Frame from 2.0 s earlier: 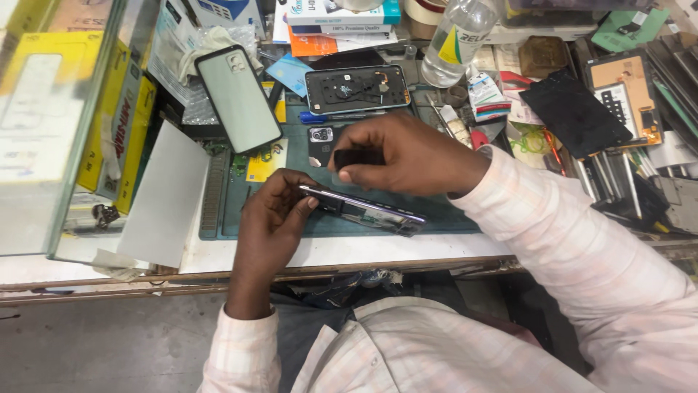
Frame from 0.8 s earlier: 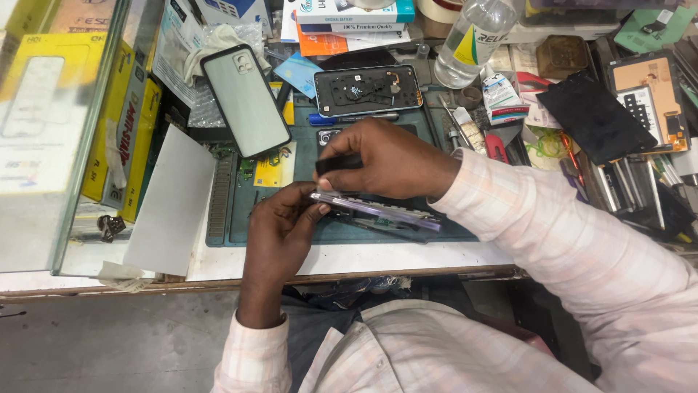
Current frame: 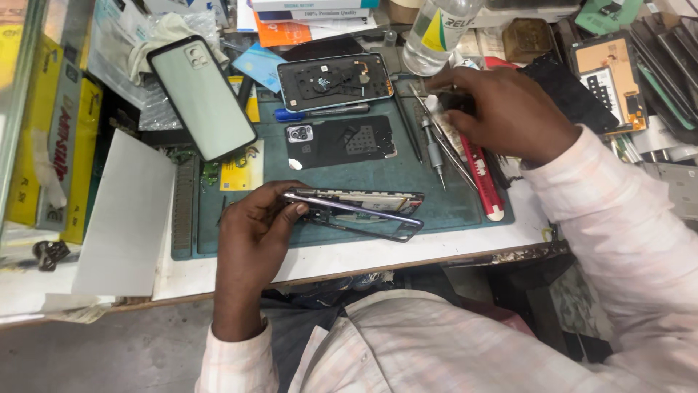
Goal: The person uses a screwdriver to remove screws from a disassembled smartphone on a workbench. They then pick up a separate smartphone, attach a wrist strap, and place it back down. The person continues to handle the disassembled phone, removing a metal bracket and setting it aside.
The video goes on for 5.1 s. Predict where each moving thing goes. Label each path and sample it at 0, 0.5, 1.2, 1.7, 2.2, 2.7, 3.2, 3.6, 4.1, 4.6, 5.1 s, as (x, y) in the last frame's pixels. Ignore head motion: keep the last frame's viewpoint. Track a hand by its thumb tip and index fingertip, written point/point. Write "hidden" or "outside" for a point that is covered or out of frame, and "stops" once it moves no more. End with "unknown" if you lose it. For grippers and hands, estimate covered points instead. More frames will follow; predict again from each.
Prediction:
thin black pry card: (454, 103) (452, 126) stops
opened smartphone body with white battery: (358, 206) (351, 201) (345, 206) (343, 212) stops
purple phone housing frame: (356, 214) (351, 210) (345, 207) (344, 211) (342, 194) (352, 141) (349, 146) (340, 148) stops
black metal motherboard bracket: hidden hidden (313, 209) (313, 216) (317, 213) (318, 215) (318, 215) (318, 215) (318, 217) (310, 218) (335, 160)
left hand: (303, 206)/(306, 189) (301, 204)/(301, 180) (301, 207)/(288, 177) (299, 210)/(286, 182) (286, 196)/(261, 178) (300, 224)/(271, 190) (298, 226)/(282, 197) (280, 213)/(279, 191) (285, 217)/(283, 198) (286, 217)/(283, 198) (289, 218)/(278, 197)
right hand: (443, 117)/(432, 83) (407, 233)/(411, 184) (398, 251)/(396, 165) (396, 248)/(385, 188) (403, 220)/(391, 155) (400, 166)/(389, 108) (405, 168)/(390, 112) (397, 222)/(377, 186) (357, 223)/(349, 197) (335, 215)/(346, 208) (349, 159)/(355, 155)

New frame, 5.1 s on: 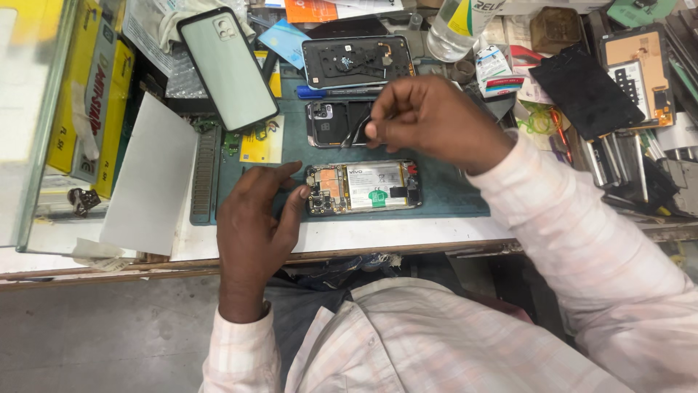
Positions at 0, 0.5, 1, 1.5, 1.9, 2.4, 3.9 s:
black metal motherboard bracket: (356, 131) (338, 114) (336, 123) stops
left hand: (307, 186)/(297, 165) (304, 189)/(297, 171) (297, 187)/(296, 170) (284, 196)/(291, 172) (294, 190)/(296, 186) (299, 199)/(302, 187) (303, 195)/(298, 193)
right hand: (369, 132)/(375, 128) (350, 107)/(357, 100) (453, 111)/(465, 107) (457, 148)/(463, 132) (422, 202)/(428, 180) (425, 194)/(427, 184) (402, 217)/(419, 204)

